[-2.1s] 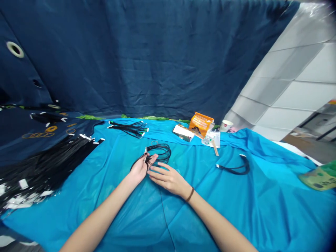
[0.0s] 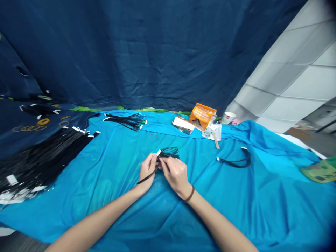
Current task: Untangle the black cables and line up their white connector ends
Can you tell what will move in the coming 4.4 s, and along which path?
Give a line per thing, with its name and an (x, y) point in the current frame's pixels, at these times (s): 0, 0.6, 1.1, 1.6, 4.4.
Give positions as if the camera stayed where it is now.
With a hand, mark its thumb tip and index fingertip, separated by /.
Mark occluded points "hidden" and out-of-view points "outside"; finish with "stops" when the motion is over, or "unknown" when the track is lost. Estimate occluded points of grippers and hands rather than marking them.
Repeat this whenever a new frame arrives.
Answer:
black cable bundle with white connectors: (163, 156) (165, 156) (162, 153) (157, 157) (238, 160)
left hand: (158, 156)/(160, 161) (158, 158)/(161, 163) (155, 153)/(157, 156) (149, 148)/(148, 146) unknown
right hand: (162, 161)/(159, 163) (163, 160)/(160, 162) (160, 159)/(157, 157) (159, 156)/(159, 156) (239, 159)/(231, 155)

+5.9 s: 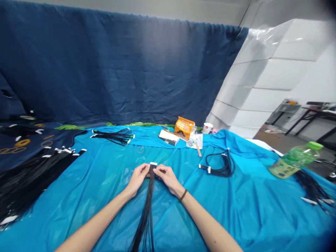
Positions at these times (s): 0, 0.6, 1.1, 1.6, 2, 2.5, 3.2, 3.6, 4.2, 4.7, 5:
black cable bundle with white connectors: (149, 200) (149, 203) (149, 204) (149, 200) (148, 200) (150, 175) (148, 173) (145, 187) (146, 195) (141, 196) (139, 201)
left hand: (151, 166)/(155, 167) (152, 169)/(153, 170) (153, 171)/(154, 170) (151, 170)/(153, 168) (152, 174)/(155, 176) (135, 157)/(136, 161) (135, 155)/(137, 162) (137, 158)/(139, 170) (144, 164)/(147, 178) (125, 154)/(140, 152) (143, 167)/(145, 168)
right hand: (154, 170)/(154, 174) (155, 169)/(154, 175) (155, 171)/(156, 176) (158, 168)/(157, 167) (158, 173)/(156, 162) (164, 171)/(160, 167) (186, 154)/(181, 154) (165, 148)/(159, 156) (142, 162)/(137, 170) (141, 166)/(137, 171) (136, 174)/(135, 183)

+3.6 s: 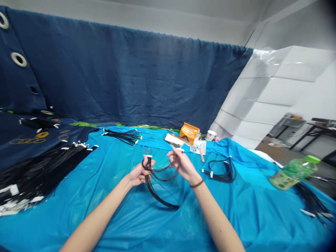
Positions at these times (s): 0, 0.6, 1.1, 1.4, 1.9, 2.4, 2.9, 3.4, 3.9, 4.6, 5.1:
black cable bundle with white connectors: (155, 182) (155, 190) (151, 190) (148, 194) (152, 191) (153, 185) (157, 187) (158, 180) (158, 178) stops
left hand: (148, 156)/(149, 167) (154, 162)/(156, 175) (139, 151)/(151, 151) (153, 164)/(154, 166) (154, 168)/(152, 175) (148, 162)/(148, 166) (153, 166)/(153, 167) (152, 166)/(152, 165) (152, 165)/(152, 165) (152, 164)/(152, 165) (149, 161)/(150, 161)
right hand: (175, 149)/(168, 156) (153, 160)/(147, 167) (152, 163)/(147, 168) (146, 170)/(144, 179) (147, 174)/(147, 183) (164, 161)/(166, 168) (169, 155)/(167, 154) (157, 170)/(154, 166) (156, 171)/(155, 172) (154, 172)/(153, 171) (167, 159)/(161, 159)

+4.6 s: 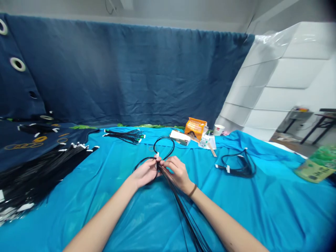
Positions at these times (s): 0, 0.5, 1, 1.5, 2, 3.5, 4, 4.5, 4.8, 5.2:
black cable bundle with white connectors: (166, 176) (164, 175) (165, 175) (170, 180) (170, 178) (171, 181) (171, 178) (170, 178) (167, 176) (165, 173)
left hand: (159, 160)/(159, 160) (155, 158)/(156, 157) (156, 157)/(157, 156) (160, 160)/(161, 159) (162, 160)/(163, 160) (163, 163)/(164, 162) (163, 162)/(163, 161) (167, 164)/(167, 165) (163, 163)/(164, 162) (161, 162)/(161, 161)
right hand: (162, 168)/(161, 167) (176, 151)/(169, 152) (193, 152)/(184, 152) (210, 223)/(204, 215) outside unknown

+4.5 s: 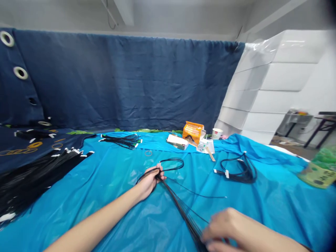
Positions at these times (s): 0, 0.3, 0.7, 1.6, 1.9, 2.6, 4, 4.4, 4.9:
black cable bundle with white connectors: (165, 184) (162, 182) (160, 179) (165, 185) (163, 184) (167, 186) stops
left hand: (161, 169)/(162, 170) (157, 168)/(159, 167) (155, 167)/(155, 166) (160, 173)/(161, 174) (160, 172)/(162, 173) (164, 171)/(167, 178) (168, 173)/(169, 181) (168, 173)/(170, 182) (168, 173)/(169, 184)
right hand: (207, 243)/(204, 248) (170, 181)/(171, 182) (189, 165)/(194, 170) (195, 158)/(195, 155) (181, 175)/(174, 170) (171, 175)/(169, 176) (170, 175)/(170, 180) (171, 175)/(170, 180) (172, 177)/(172, 182)

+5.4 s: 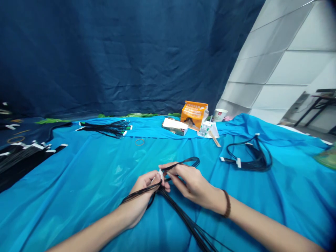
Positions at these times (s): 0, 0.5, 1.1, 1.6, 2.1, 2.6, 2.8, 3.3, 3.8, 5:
black cable bundle with white connectors: (164, 194) (164, 194) (164, 194) (165, 196) (161, 187) stops
left hand: (164, 174)/(166, 186) (164, 175)/(167, 186) (162, 173)/(167, 186) (165, 176)/(166, 189) (155, 169)/(157, 170) (155, 170)/(156, 169) (156, 170)/(156, 170) (156, 170)/(157, 170) (157, 170)/(158, 171) (155, 165)/(159, 173)
right hand: (172, 178)/(169, 182) (172, 177)/(169, 181) (173, 179)/(173, 184) (169, 178)/(169, 184) (172, 186)/(163, 180) (169, 192)/(161, 189) (169, 192)/(161, 190) (167, 189)/(158, 186) (167, 191)/(160, 187) (193, 156)/(188, 152)

